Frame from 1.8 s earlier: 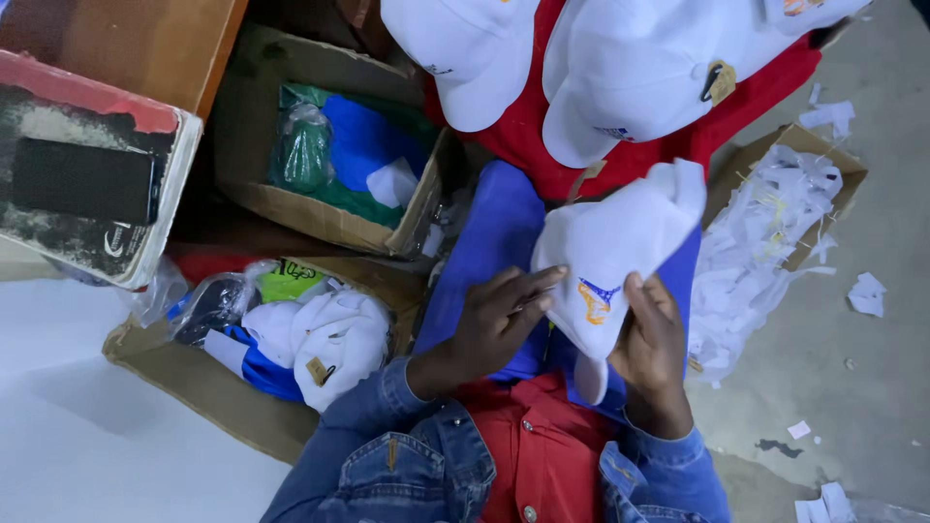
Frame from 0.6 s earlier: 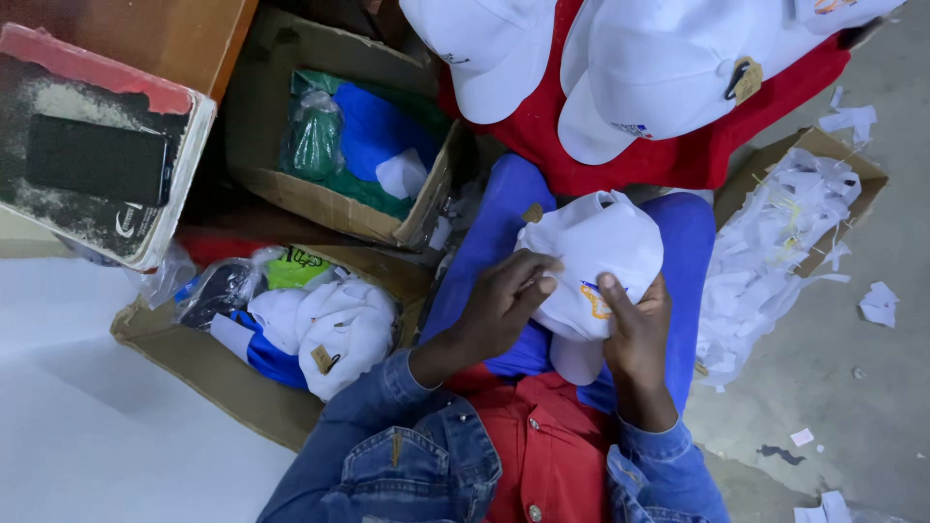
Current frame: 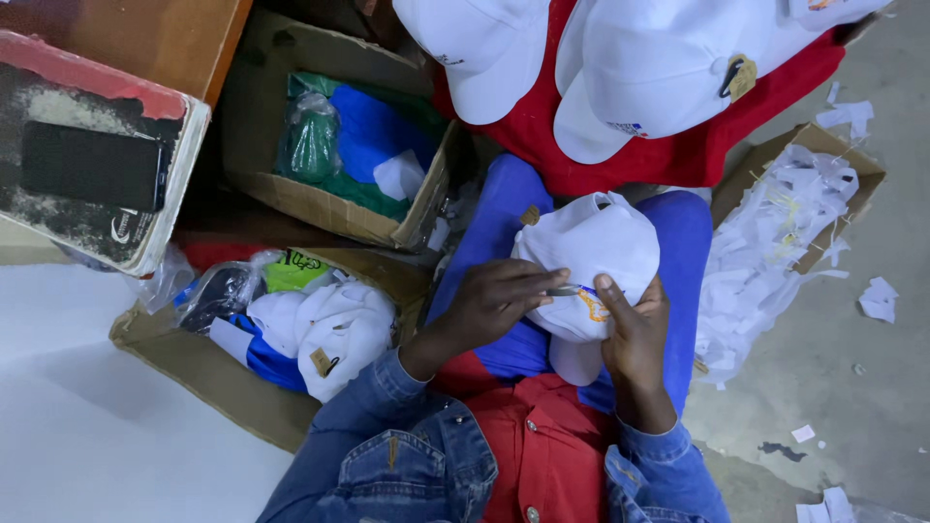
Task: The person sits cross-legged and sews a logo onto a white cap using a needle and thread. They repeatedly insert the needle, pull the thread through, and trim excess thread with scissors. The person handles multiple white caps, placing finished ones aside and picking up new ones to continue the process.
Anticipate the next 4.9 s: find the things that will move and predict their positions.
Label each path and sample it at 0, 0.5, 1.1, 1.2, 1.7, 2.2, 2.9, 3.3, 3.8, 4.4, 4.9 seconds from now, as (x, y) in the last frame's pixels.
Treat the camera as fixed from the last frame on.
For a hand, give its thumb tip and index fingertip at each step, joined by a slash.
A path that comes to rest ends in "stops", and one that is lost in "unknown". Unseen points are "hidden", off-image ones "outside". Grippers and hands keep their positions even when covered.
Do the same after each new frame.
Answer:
white cap with blue and orange logo: (589, 266) (579, 263) (578, 264) (576, 264) (570, 262) stops
pink thread snips: (557, 291) (553, 294) (557, 297) (555, 296) (558, 296) (556, 295) (553, 297) (556, 294) (558, 294) (553, 293) (538, 280)
left hand: (551, 297)/(567, 277) (547, 298)/(565, 274) (554, 303)/(571, 283) (549, 303)/(570, 285) (556, 301)/(573, 273) (550, 300)/(569, 277) (552, 305)/(567, 276) (555, 299)/(571, 273) (561, 301)/(570, 283) (552, 297)/(563, 284) (563, 321)/(562, 256)
right hand: (599, 268)/(616, 259) (613, 260)/(608, 257) (616, 262)/(613, 259) (613, 261)/(608, 258) (611, 267)/(591, 270) (610, 267)/(589, 272) (608, 269)/(588, 268) (610, 269)/(590, 269) (608, 265)/(586, 269) (604, 270)/(587, 274) (608, 266)/(590, 264)

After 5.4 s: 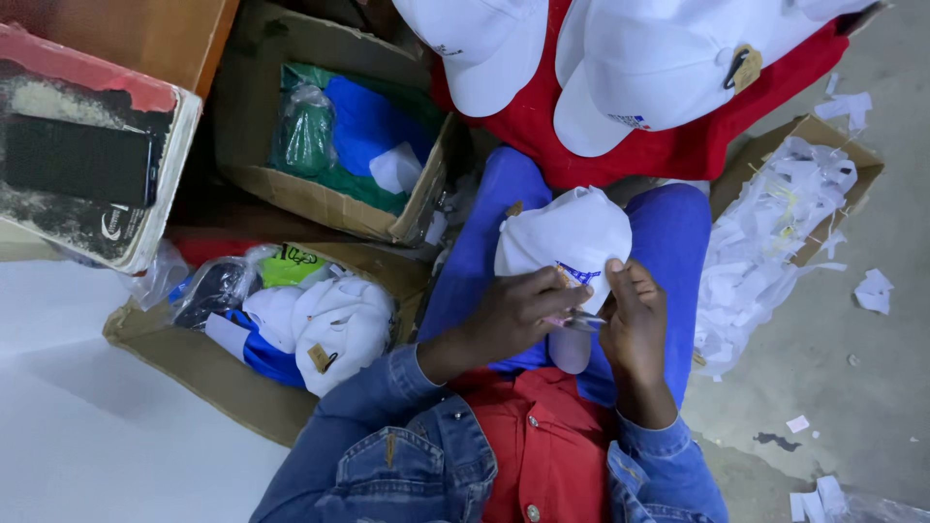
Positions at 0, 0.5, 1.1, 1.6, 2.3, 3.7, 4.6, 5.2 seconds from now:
white cap with blue and orange logo: (567, 251) (577, 260) (581, 259) (579, 256) (577, 258) (564, 248) (767, 223) (751, 217)
pink thread snips: (574, 320) (536, 303) (528, 255) (553, 282) (559, 289) (623, 287) (692, 305) (684, 304)
left hand: (574, 313)/(589, 295) (546, 309)/(555, 307) (528, 269)/(533, 226) (557, 292)/(568, 258) (563, 300)/(578, 271) (609, 328)/(620, 286) (566, 317)/(563, 317) (576, 327)/(582, 310)
right hand: (618, 272)/(603, 276) (633, 256)/(617, 254) (624, 259)/(616, 251) (627, 260)/(613, 245) (623, 259)/(607, 249) (620, 275)/(607, 261) (738, 289)/(765, 258) (743, 280)/(741, 267)

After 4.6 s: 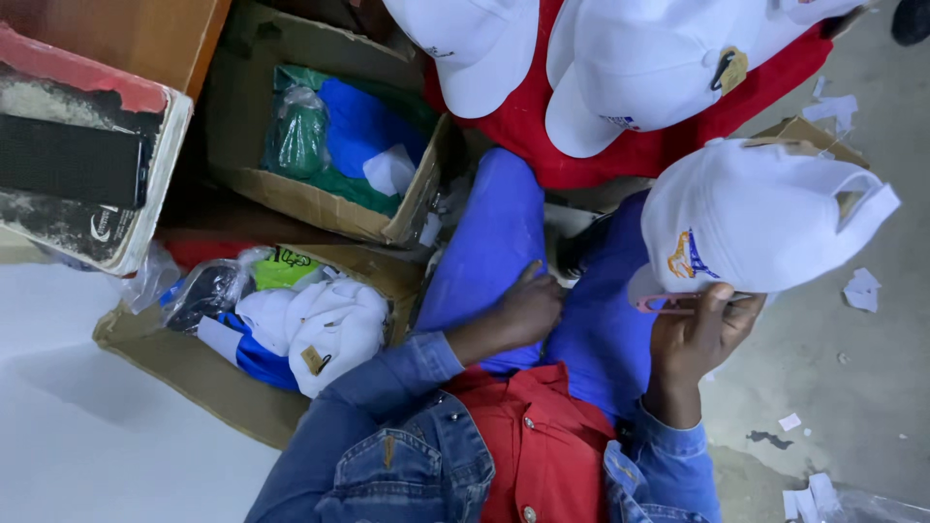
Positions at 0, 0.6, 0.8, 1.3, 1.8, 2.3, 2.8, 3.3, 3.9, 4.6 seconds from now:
white cap with blue and orange logo: (756, 221) (740, 215) (718, 218) (618, 237) (613, 231) (612, 235) (604, 236) (610, 237) (618, 233) (609, 235)
pink thread snips: (683, 302) (675, 301) (665, 304) (615, 307) (600, 307) (606, 305) (604, 316) stops
yellow lighter: hidden hidden (558, 319) (557, 284) (551, 273) (513, 230) (552, 349) (548, 282) (552, 266) (565, 276)
left hand: (560, 317)/(557, 317) (570, 327)/(576, 309) (554, 330)/(559, 313) (557, 272)/(570, 269) (553, 239)/(565, 297) (525, 239)/(516, 219) (574, 314)/(574, 323) (544, 252)/(555, 307) (556, 240)/(543, 295) (564, 259)/(555, 296)
right hand: (728, 286)/(754, 255) (732, 277)/(730, 264) (722, 276)/(714, 280) (676, 261)/(666, 261) (646, 278)/(641, 262) (646, 285)/(639, 271) (655, 288)/(655, 265) (651, 279)/(645, 253) (630, 300)/(631, 271) (650, 282)/(648, 253)

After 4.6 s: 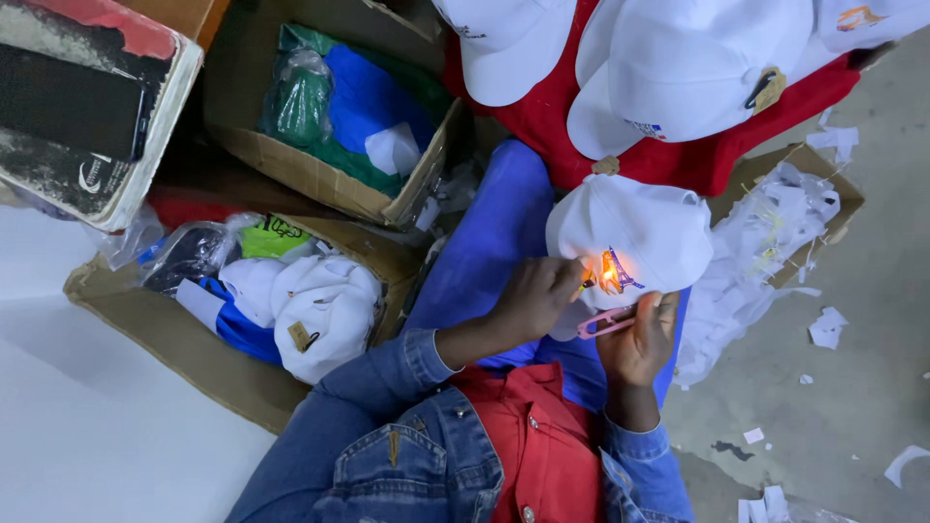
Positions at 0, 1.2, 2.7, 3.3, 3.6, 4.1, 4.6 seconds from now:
white cap with blue and orange logo: (628, 243) (695, 245) (627, 240) (620, 245) stops
pink thread snips: (609, 321) (677, 316) (623, 310) (601, 276) (596, 280) stops
yellow lighter: (583, 280) (548, 295) hidden hidden hidden hidden hidden
left hand: (585, 264)/(570, 300) (553, 270)/(563, 283) (622, 343)/(636, 314) (580, 285)/(602, 249) (595, 294)/(614, 263) (588, 296)/(607, 274) (593, 294)/(613, 269)
right hand: (665, 294)/(665, 266) (752, 305)/(754, 281) (670, 280)/(661, 263) (653, 275)/(654, 256) (648, 276)/(647, 262) stops

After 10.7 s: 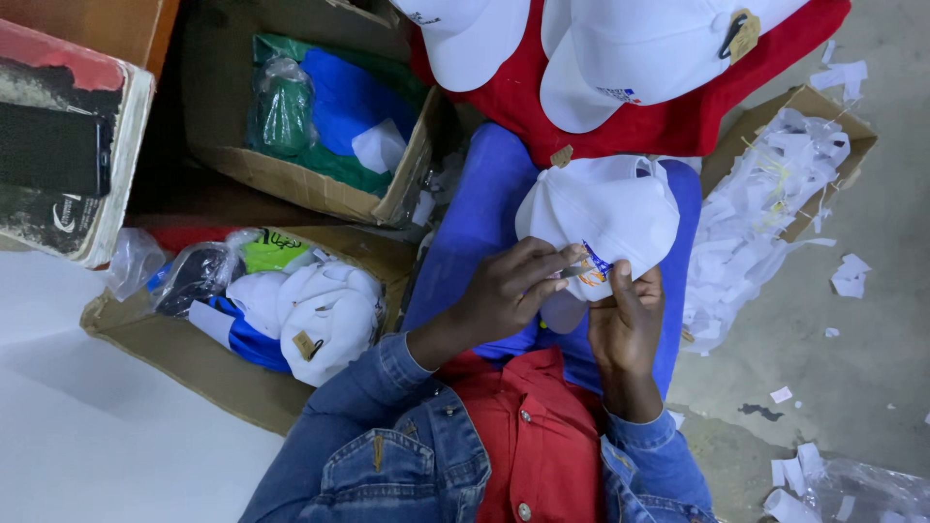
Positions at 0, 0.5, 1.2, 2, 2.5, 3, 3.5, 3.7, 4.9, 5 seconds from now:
white cap with blue and orange logo: (597, 227) (599, 228) (595, 231) (594, 222) (590, 220) (590, 219) (591, 218) (591, 218) (636, 215) (645, 214)
pink thread snips: (570, 272) (573, 265) (506, 219) hidden hidden (568, 270) (566, 268) (570, 272) (651, 272) (658, 271)
left hand: (565, 278)/(583, 249) (568, 274)/(588, 248) (514, 204)/(506, 155) (566, 287)/(585, 273) (559, 270)/(578, 236) (563, 284)/(576, 243) (567, 279)/(579, 244) (562, 281)/(581, 254) (583, 286)/(596, 272) (559, 301)/(560, 290)
right hand: (625, 263)/(623, 245) (625, 264)/(625, 245) (639, 261)/(625, 232) (634, 250)/(623, 225) (627, 250)/(612, 222) (629, 249)/(610, 233) (634, 254)/(612, 236) (634, 255)/(614, 237) (685, 252)/(679, 241) (691, 254)/(686, 241)

